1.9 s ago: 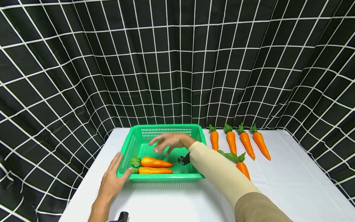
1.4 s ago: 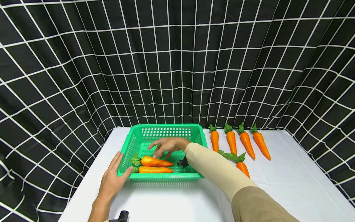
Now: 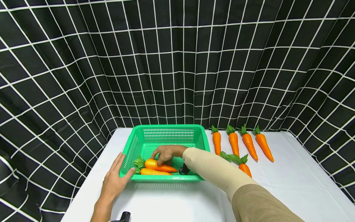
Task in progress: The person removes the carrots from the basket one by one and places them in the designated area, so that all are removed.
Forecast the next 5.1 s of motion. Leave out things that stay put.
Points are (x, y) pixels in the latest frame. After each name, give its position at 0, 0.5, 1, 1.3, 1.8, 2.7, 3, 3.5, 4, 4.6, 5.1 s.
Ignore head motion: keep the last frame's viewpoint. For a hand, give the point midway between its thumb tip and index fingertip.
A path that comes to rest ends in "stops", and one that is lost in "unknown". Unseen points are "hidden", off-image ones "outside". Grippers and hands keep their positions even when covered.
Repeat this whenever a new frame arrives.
orange toy carrot with green leaves: (158, 166) (158, 164) (158, 160) (158, 156) (158, 149) (165, 143) (169, 146) (180, 153) (191, 157) (205, 159) (217, 161)
right hand: (158, 164) (158, 163) (158, 157) (158, 154) (157, 146) (166, 137) (170, 139) (180, 144) (192, 147) (207, 148) (220, 149)

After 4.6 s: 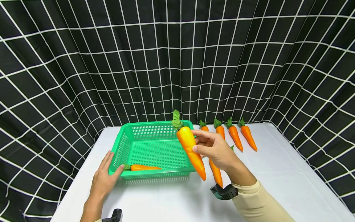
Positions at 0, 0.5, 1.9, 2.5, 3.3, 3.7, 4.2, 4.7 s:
orange toy carrot with green leaves: (191, 150) (203, 152) (242, 150) (250, 152) (259, 157) (258, 161) (257, 164) (255, 167)
right hand: (194, 141) (206, 142) (245, 142) (253, 144) (263, 149) (262, 152) (261, 158) (259, 161)

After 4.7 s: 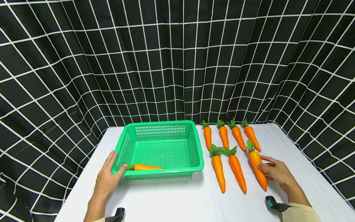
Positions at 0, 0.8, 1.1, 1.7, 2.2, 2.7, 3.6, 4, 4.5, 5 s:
right hand: (262, 162) (261, 163) (261, 161) (266, 150) (261, 141) (242, 132) (199, 125) (180, 128) (160, 136) (154, 144)

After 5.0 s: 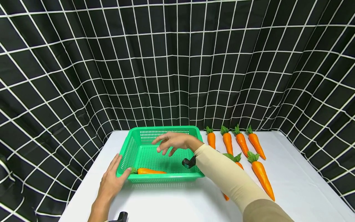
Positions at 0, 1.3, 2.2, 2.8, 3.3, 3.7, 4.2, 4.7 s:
orange toy carrot with green leaves: (150, 171) (150, 171) (153, 170) (151, 161) (154, 154) (163, 153) (175, 158) (186, 163)
right hand: (158, 147) (147, 170) (149, 170) (147, 159) (151, 148) (161, 146) (173, 149) (187, 151)

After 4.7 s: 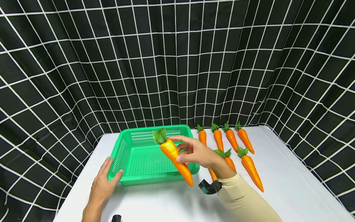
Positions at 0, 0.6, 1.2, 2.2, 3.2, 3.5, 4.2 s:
orange toy carrot with green leaves: (176, 160) (190, 164) (212, 163) (250, 155) (266, 155) (268, 159) (267, 168)
right hand: (176, 149) (192, 152) (214, 150) (253, 142) (269, 144) (270, 148) (269, 158)

